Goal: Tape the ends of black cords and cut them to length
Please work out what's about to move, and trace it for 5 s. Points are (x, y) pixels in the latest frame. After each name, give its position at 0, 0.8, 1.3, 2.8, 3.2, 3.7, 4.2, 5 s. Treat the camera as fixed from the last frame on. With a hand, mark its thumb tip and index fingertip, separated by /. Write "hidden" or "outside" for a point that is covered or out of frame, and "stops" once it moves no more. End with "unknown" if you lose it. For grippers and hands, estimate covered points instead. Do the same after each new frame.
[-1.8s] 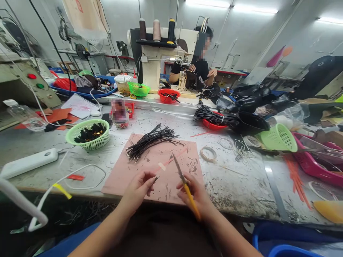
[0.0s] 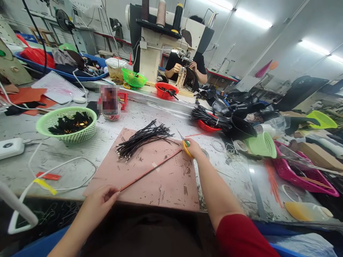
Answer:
scissors with yellow and green handles: (185, 146) (186, 149) (214, 172) (232, 195) stops
roll of masking tape: (205, 154) (205, 154) (205, 154) (210, 190) (216, 190) (227, 206) (222, 199) (236, 210)
long black cord: (151, 171) (154, 171) (153, 170) (185, 175) (186, 176) (182, 179) (187, 178) (188, 176)
left hand: (120, 192)/(119, 195) (116, 199)/(117, 203) (128, 193)/(126, 196) (184, 186)/(182, 181) (184, 187)/(179, 192) (183, 183)/(178, 187) (185, 185)/(183, 187) (188, 187)/(181, 188)
right hand: (183, 147)/(183, 141) (184, 149)/(184, 143) (208, 169)/(215, 164) (186, 187)/(186, 187) (180, 186)/(182, 178) (190, 191)/(187, 191) (187, 187)/(190, 186) (192, 188)/(187, 184)

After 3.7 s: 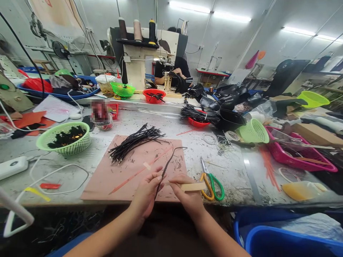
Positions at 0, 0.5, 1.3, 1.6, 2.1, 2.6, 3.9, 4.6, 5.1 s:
scissors with yellow and green handles: (210, 181) (210, 181) (210, 181) (210, 181) (210, 181) (210, 181) (210, 181) (205, 179) (183, 208)
roll of masking tape: (193, 187) (186, 181) (194, 188) (191, 181) (195, 185) (192, 181) (189, 142) (188, 149) (188, 149)
long black cord: (164, 172) (168, 171) (169, 168) (173, 169) (174, 174) (173, 173) (159, 168) (164, 169) (161, 168)
left hand: (164, 176)/(161, 180) (166, 177)/(165, 180) (166, 178)/(162, 180) (169, 179)/(163, 183) (170, 181)/(168, 183) (169, 183)/(164, 185) (161, 179)/(153, 184) (163, 182)/(158, 182) (158, 183)/(151, 184)
right hand: (172, 182)/(168, 182) (168, 179)/(172, 178) (173, 179)/(168, 176) (168, 180)/(169, 180) (169, 179)/(169, 179) (168, 183)/(166, 183) (179, 146)/(183, 146) (215, 192)/(213, 176) (182, 220)/(175, 205)

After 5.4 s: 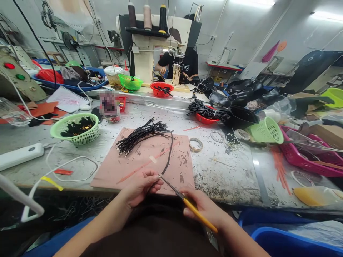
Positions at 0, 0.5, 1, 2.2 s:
scissors with yellow and green handles: (186, 202) (167, 189) (138, 163) (175, 136)
long black cord: (167, 163) (155, 158) (120, 183) (148, 165)
left hand: (162, 178)/(156, 178) (149, 166)/(144, 167) (129, 161)/(123, 162) (121, 187)/(120, 187)
right hand: (182, 212)/(176, 195) (164, 194)/(160, 188) (137, 172)/(138, 161) (181, 141)/(179, 134)

